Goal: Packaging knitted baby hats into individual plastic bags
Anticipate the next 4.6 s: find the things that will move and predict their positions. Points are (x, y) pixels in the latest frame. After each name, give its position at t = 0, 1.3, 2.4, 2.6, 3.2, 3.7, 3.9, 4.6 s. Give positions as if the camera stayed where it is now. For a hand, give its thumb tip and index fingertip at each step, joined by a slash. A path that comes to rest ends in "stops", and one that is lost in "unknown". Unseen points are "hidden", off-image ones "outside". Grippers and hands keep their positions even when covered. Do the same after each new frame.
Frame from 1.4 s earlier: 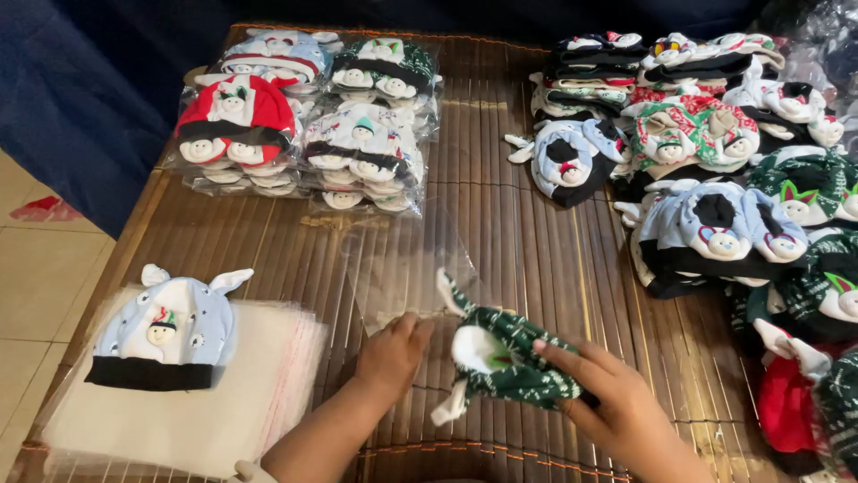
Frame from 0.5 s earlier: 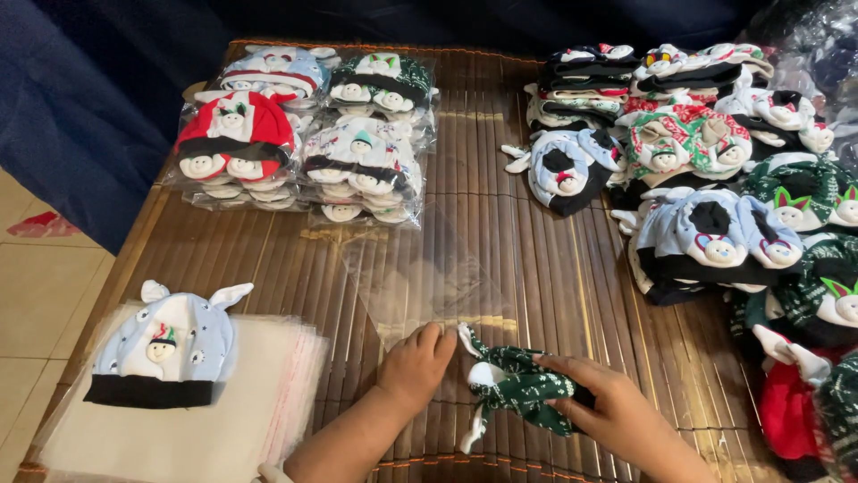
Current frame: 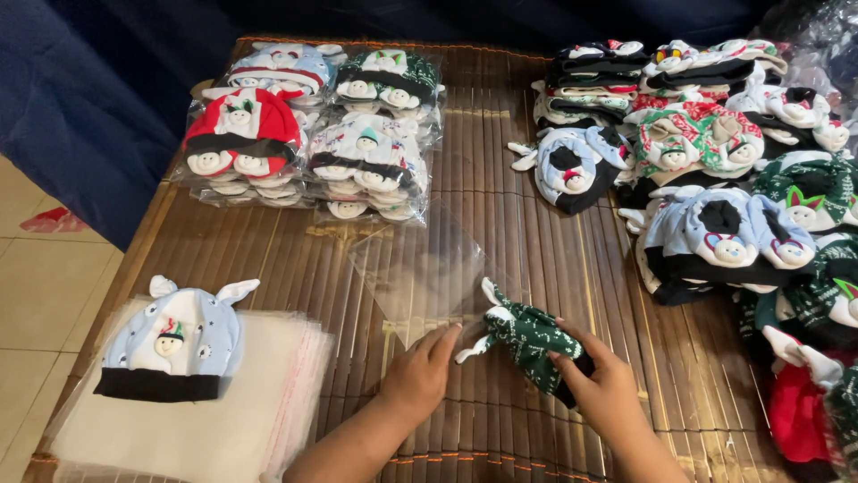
green patterned baby hat set: (534, 343) (515, 342) (502, 339) (507, 343) (493, 304) (471, 292) (462, 298) (461, 307)
clear plastic bag: (418, 284) (417, 277) (450, 299) (449, 289) (475, 302) (465, 307) (464, 312) (459, 314)
left hand: (444, 356)/(455, 325) (443, 340)/(444, 328) (494, 366)/(503, 332) (486, 365)/(499, 331) (520, 385)/(535, 353) (518, 393)/(531, 363) (509, 390)/(523, 360) (494, 402)/(506, 363)
right hand: (558, 362)/(560, 326) (530, 365)/(545, 333) (502, 387)/(538, 351) (509, 406)/(550, 342) (513, 405)/(526, 377) (483, 395)/(501, 364) (471, 367)/(492, 334) (475, 378)/(474, 343)

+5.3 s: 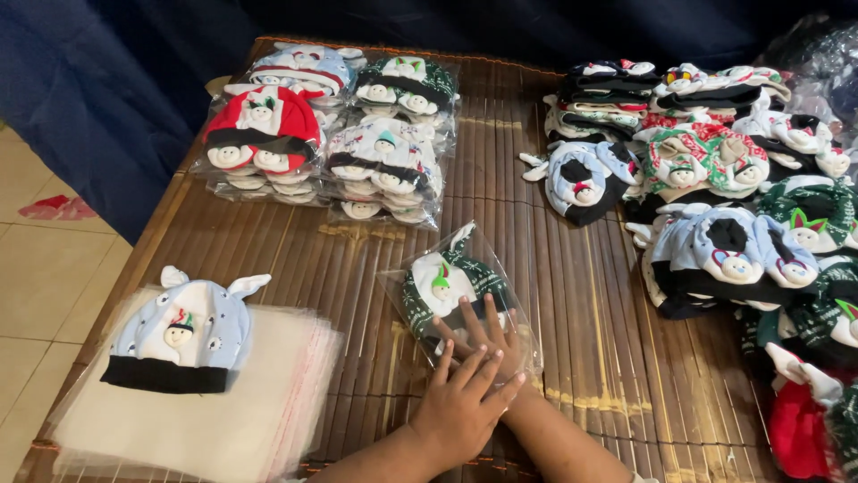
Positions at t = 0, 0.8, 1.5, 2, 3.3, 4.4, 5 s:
green patterned baby hat set: (453, 294) (457, 297) (472, 297) (501, 309) (493, 288) (485, 291) (486, 294)
clear plastic bag: (461, 309) (471, 318) (484, 326) (505, 332) (496, 307) (487, 311) (492, 318)
left hand: (504, 407)/(520, 375) (419, 344)/(410, 306) (414, 315)/(406, 277) (493, 381)/(487, 340) (497, 380)/(498, 368) (498, 381)/(501, 376) (490, 396)/(494, 391)
right hand: (442, 348)/(435, 319) (536, 436)/(520, 432) (556, 344)/(557, 346) (576, 371)/(575, 367) (578, 386)/(567, 383) (457, 301)/(464, 270) (486, 418)/(479, 376)

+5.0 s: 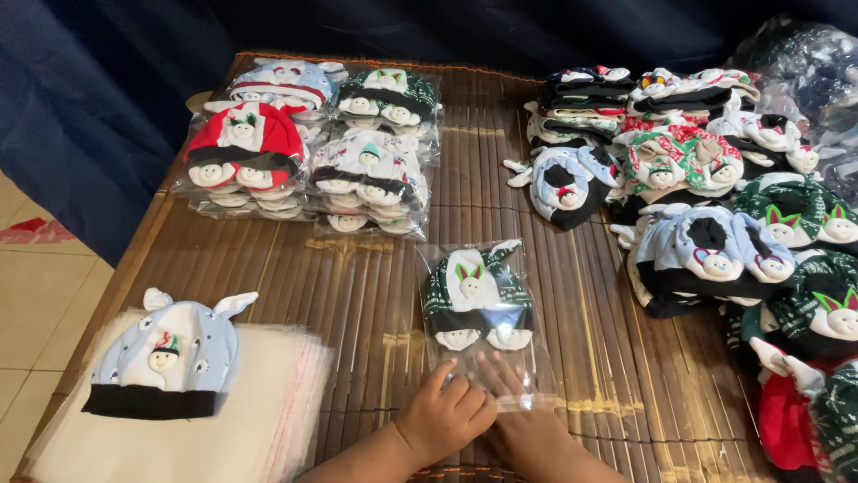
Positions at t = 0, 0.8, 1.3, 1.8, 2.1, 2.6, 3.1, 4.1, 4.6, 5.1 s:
clear plastic bag: (483, 322) (474, 322) (474, 327) (469, 325) (469, 326) (469, 326) (475, 329) (472, 324) (474, 323) (473, 291)
left hand: (483, 400)/(486, 395) (419, 317)/(407, 304) (418, 315)/(409, 296) (463, 292)/(463, 252) (465, 293)/(461, 254) (464, 291)/(460, 252) (419, 303)/(411, 297) (421, 353)/(414, 346) (417, 353)/(419, 348) (414, 337)/(414, 323)
right hand: (481, 423)/(472, 381) (525, 308)/(530, 306) (530, 298)/(534, 298) (476, 287)/(472, 253) (474, 285)/(469, 252) (472, 285)/(468, 255) (535, 304)/(541, 301) (534, 355)/(531, 358) (535, 353)/(532, 355) (549, 342)/(548, 339)

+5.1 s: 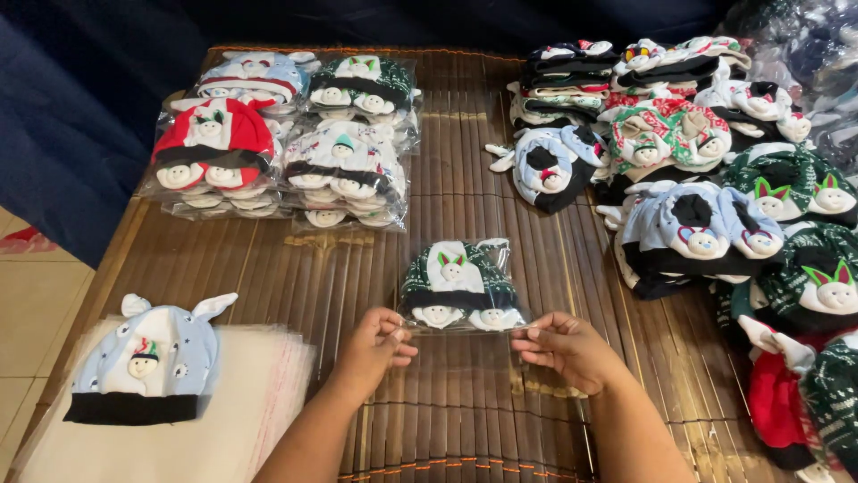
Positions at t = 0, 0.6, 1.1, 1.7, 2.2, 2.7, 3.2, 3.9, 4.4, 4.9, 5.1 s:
green patterned baby hat set: (459, 283) (459, 292) (454, 296) (450, 298) (456, 302) (454, 306) (454, 307) (455, 309) (455, 309) (453, 310) (446, 310)
clear plastic bag: (459, 287) (459, 295) (454, 296) (450, 298) (456, 302) (454, 306) (454, 307) stops
left hand: (400, 337)/(400, 322) (394, 351)/(398, 337) (392, 348)/(390, 321) (386, 347)/(383, 323) (442, 289)/(437, 253) (447, 294)/(445, 257) (449, 290)/(444, 260) (446, 291)/(443, 260) (447, 295)/(444, 260) (405, 272)/(406, 249) (382, 275)/(391, 258)
right hand: (537, 335)/(536, 331) (529, 347)/(524, 341) (525, 344)/(524, 340) (518, 343)/(523, 339) (456, 286)/(466, 258) (452, 285)/(451, 258) (452, 286)/(450, 261) (455, 287)/(454, 264) (455, 285)/(453, 262) (483, 275)/(474, 254) (455, 320)/(456, 275)

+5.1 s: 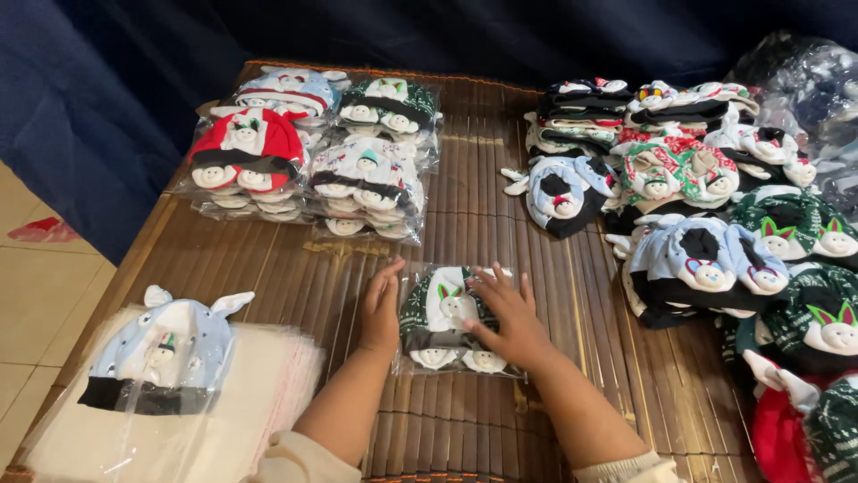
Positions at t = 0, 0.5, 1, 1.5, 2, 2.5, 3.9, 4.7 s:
green patterned baby hat set: (453, 317) (451, 309) (455, 332) (441, 303) (356, 166) stops
clear plastic bag: (456, 317) (455, 309) (458, 330) (442, 301) (358, 166) stops
light blue baby hat with ears: (555, 197) (555, 197) (555, 197) (555, 197) (555, 197) (555, 197) (560, 175) (558, 179)
light blue baby bootie: (560, 193) (560, 193) (560, 193) (560, 193) (560, 193) (560, 193) (568, 170) (560, 171)
left hand: (394, 277)/(404, 261) (409, 361)/(420, 419) (408, 341)/(423, 337) (401, 307)/(407, 286) (315, 153)/(319, 149) (409, 185)/(397, 154) (455, 298)/(447, 278) (455, 297)/(448, 275)
right hand: (463, 325)/(467, 281) (454, 364)/(448, 316) (463, 391)/(455, 349) (487, 375)/(488, 336) (466, 390)/(473, 344) (475, 382)/(478, 347) (584, 179)/(585, 162) (578, 183)/(571, 156)

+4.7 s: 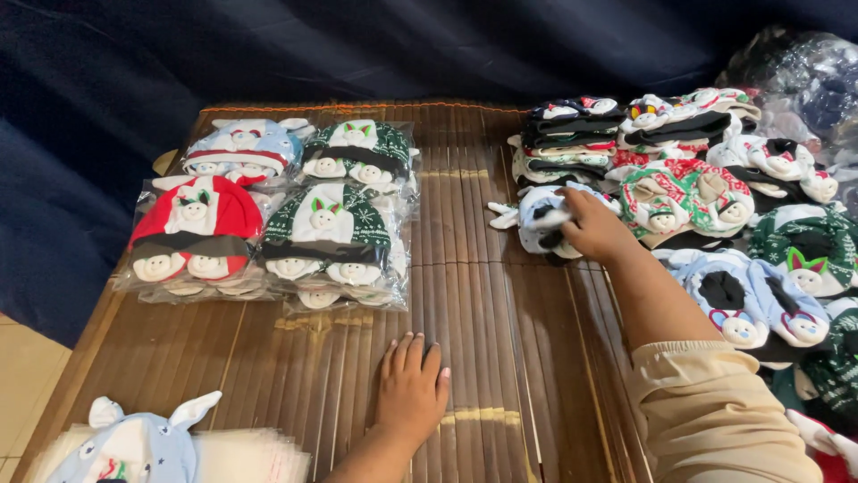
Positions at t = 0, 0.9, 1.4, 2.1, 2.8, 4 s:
light blue baby hat with ears: (547, 221) (547, 217) (551, 201) (524, 230) (457, 409) (475, 407)
light blue baby bootie: (548, 215) (547, 210) (564, 197) (527, 224) (443, 417) hidden
light blue baby bootie: (592, 212) (592, 212) (592, 212) (592, 212) (592, 212) (561, 305)
left hand: (446, 372)/(435, 346) (446, 373)/(436, 347) (445, 372)/(436, 348) (444, 374)/(435, 350) (441, 416)/(439, 391) (435, 440)/(458, 389)
right hand: (569, 225)/(559, 194) (574, 228)/(558, 206) (587, 206)/(592, 199) (549, 247)/(554, 231) (455, 421)/(480, 383) (575, 298)/(585, 284)

